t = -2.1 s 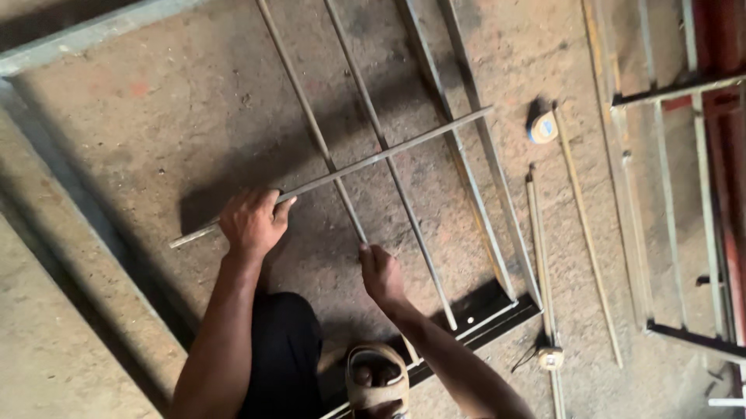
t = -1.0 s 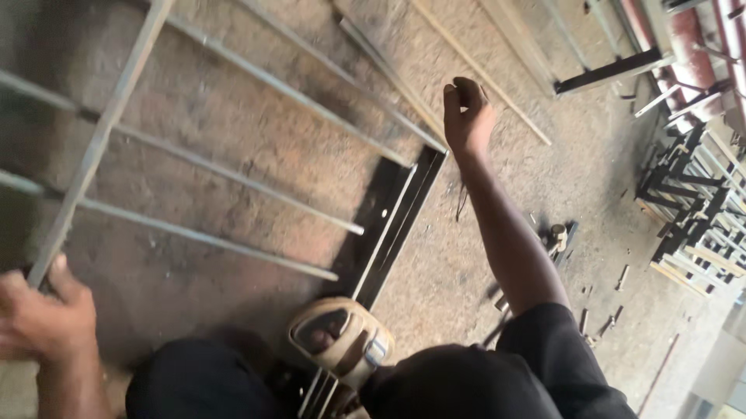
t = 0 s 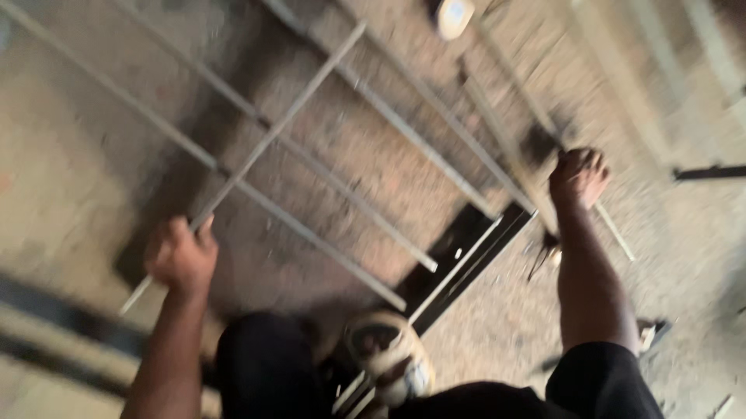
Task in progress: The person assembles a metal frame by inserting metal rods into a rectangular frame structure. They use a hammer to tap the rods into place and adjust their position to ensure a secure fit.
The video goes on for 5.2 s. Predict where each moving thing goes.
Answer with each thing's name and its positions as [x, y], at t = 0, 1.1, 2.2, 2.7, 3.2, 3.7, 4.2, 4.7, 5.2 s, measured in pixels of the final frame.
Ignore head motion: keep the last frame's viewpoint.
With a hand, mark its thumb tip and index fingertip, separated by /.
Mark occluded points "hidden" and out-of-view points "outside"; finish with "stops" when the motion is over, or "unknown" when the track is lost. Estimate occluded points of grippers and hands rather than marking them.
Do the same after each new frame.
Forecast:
flat metal crossbar with holes: [242, 171] [225, 212] [245, 208] [241, 223] [244, 218] [239, 220] [242, 223] [238, 223] [246, 230]
thin round metal rod: [557, 142] [525, 384] [369, 376] [359, 371] [359, 361] [356, 352] [360, 360] [358, 345] [364, 342]
left hand: [209, 218]/[183, 230] [181, 296]/[123, 273] [147, 319]/[130, 317] [149, 324]/[132, 322] [150, 324]/[132, 321] [148, 327]/[132, 327] [150, 327]/[134, 327] [148, 327]/[133, 326] [163, 328]/[144, 336]
right hand: [560, 153]/[574, 153] outside [373, 401]/[379, 405] [364, 387]/[370, 400] [366, 379]/[369, 387] [364, 371]/[370, 377] [367, 380]/[372, 384] [365, 366]/[374, 365] [360, 356]/[367, 353]

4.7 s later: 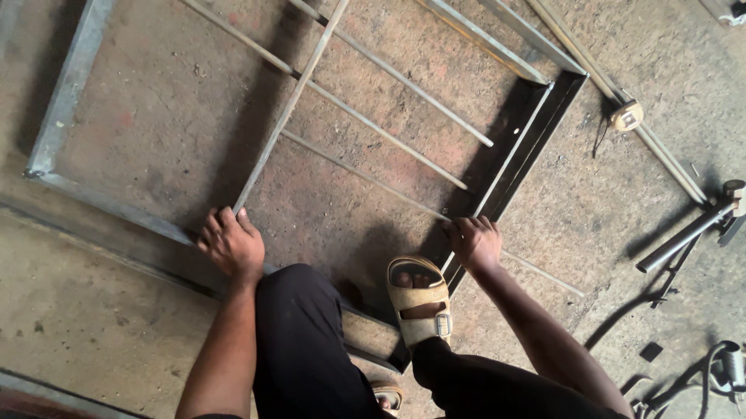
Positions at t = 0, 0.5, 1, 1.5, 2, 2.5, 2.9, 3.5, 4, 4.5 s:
flat metal crossbar with holes: [291, 102] [300, 107] [298, 110] [305, 110] [305, 109] [294, 109] [305, 107] [300, 109] [309, 107] [282, 109]
thin round metal rod: [434, 213] [435, 209] [429, 205] [395, 194] [351, 177] [328, 165] [286, 141] [289, 142] [272, 129] [276, 125]
left hand: [242, 210]/[230, 211] [254, 207]/[241, 219] [254, 212]/[241, 223] [256, 213]/[244, 222] [254, 212]/[242, 221] [247, 213]/[235, 224] [253, 214]/[241, 225] [252, 213]/[240, 221] [259, 214]/[246, 221] [246, 206]/[234, 217]
right hand: [445, 222]/[455, 223] [438, 216]/[445, 215] [440, 203]/[446, 213] [411, 204]/[415, 208] [393, 192]/[391, 210] [400, 203]/[405, 201] [364, 185]/[366, 182] [413, 193]/[414, 210] [388, 186]/[393, 196] [450, 157]/[442, 162]

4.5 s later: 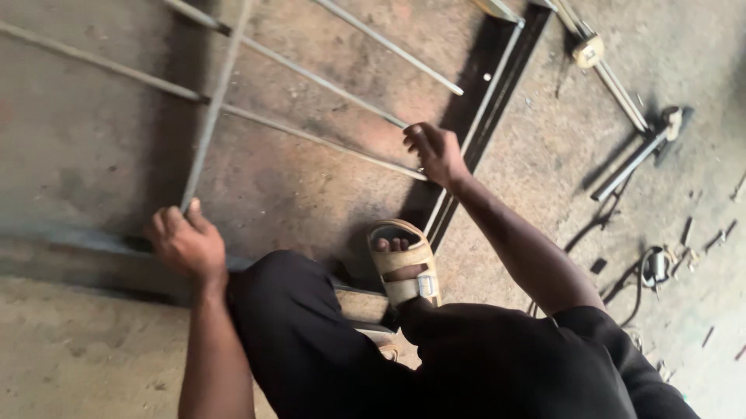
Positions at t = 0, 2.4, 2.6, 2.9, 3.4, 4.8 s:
flat metal crossbar with holes: [221, 84] hidden [217, 71] [217, 54] [225, 51] hidden
thin round metal rod: [577, 35] [523, 1] outside [515, 50] [460, 171] [544, 303]
right hand: [414, 128]/[405, 134] [519, 22]/[527, 22] [535, 14]/[540, 18] [528, 60]/[530, 66] [466, 176]/[468, 179] [540, 300]/[540, 302]

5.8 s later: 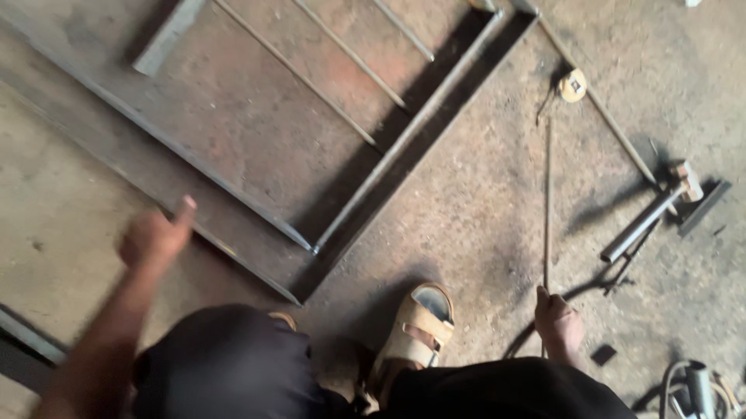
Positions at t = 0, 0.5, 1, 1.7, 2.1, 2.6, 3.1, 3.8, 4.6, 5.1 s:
thin round metal rod: [548, 262] [532, 219] [532, 219] [532, 219] [532, 219] [522, 241] [583, 265] [573, 153] [520, 95] [534, 105]
large rectangular metal frame: [221, 58] [203, 28] outside outside [348, 1] stops
metal-handled hammer: [649, 216] [649, 216] [649, 216] [649, 216] [649, 216] [649, 216] [649, 216] [649, 216] [669, 210] [734, 339]
left hand: [192, 199]/[163, 225] [216, 227]/[207, 242] [181, 202]/[174, 219] [166, 208]/[121, 197] [143, 219]/[99, 211] [126, 178]/[107, 184] [431, 211]/[416, 187] [549, 129]/[547, 108] [483, 116]/[462, 115] [494, 117]/[471, 119]
right hand: [541, 287]/[545, 304] [449, 174]/[437, 185] [385, 131]/[390, 133] [292, 2]/[299, 12] [338, 28]/[345, 23] [517, 244]/[527, 253] [590, 250]/[578, 257] [588, 181]/[580, 183] [630, 255]/[644, 252] [662, 374]/[685, 376]

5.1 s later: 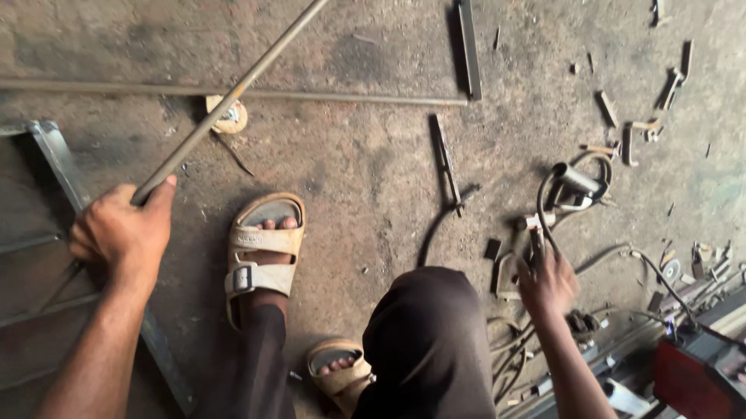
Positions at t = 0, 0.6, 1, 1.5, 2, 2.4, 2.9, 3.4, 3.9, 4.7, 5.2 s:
thin round metal rod: [216, 114] [173, 123] [213, 114] [225, 175] [296, 149] [295, 151] [280, 147] [292, 145] [306, 143] [301, 154] [297, 158]
thin round metal rod: [221, 92] [221, 92] [138, 70] outside stops
metal-handled hammer: [539, 244] [340, 374] stops
small cream tape measure with strap: [227, 114] [227, 114] [200, 94] outside hidden hidden hidden hidden hidden hidden hidden
left hand: [171, 187]/[148, 210] [135, 178]/[105, 204] [119, 203]/[86, 219] [146, 212]/[123, 210] [207, 156]/[195, 149] [196, 163]/[185, 151] [194, 152]/[180, 140] [238, 119]/[160, 56] [219, 149]/[200, 129] [178, 158]/[167, 144] [176, 160]/[166, 150]
right hand: [520, 263]/[541, 248] [461, 171]/[468, 163] [158, 122]/[165, 105] [183, 14]/[213, 6] [327, 144]/[335, 141] [328, 143]/[331, 137] [332, 138]/[339, 135] [532, 7]/[531, 31] [539, 90]/[526, 104] [391, 129]/[382, 142] [387, 133]/[379, 147]

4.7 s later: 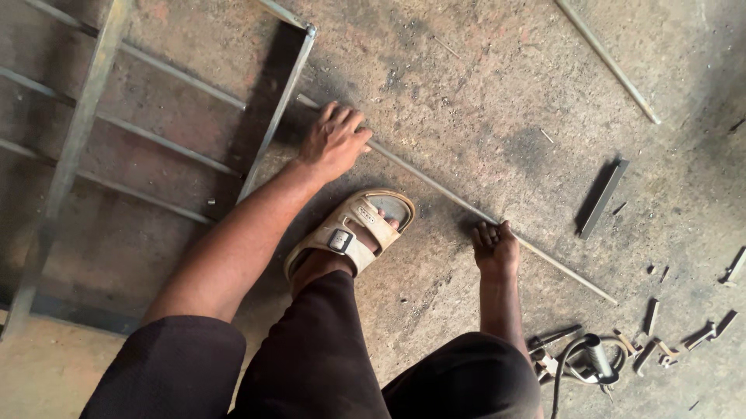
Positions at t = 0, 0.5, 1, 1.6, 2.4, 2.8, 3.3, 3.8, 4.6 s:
thin round metal rod: [460, 201] [458, 203] [455, 206] [450, 211] [452, 206] [453, 202] [477, 192] [449, 180] [446, 175]
left hand: [367, 149]/[365, 135] [361, 149]/[359, 138] [361, 151]/[360, 139] [358, 154]/[360, 139] [351, 150]/[350, 136] [350, 149]/[346, 137] [347, 138]/[346, 120] [284, 101]/[253, 65] [286, 82]/[260, 50]
right hand: [511, 225]/[500, 230] [508, 226]/[499, 233] [501, 231]/[491, 232] [496, 236]/[486, 239] [498, 227]/[490, 232] [508, 218]/[515, 229] [534, 218]/[537, 222] [508, 216]/[513, 219] [493, 204]/[498, 209]

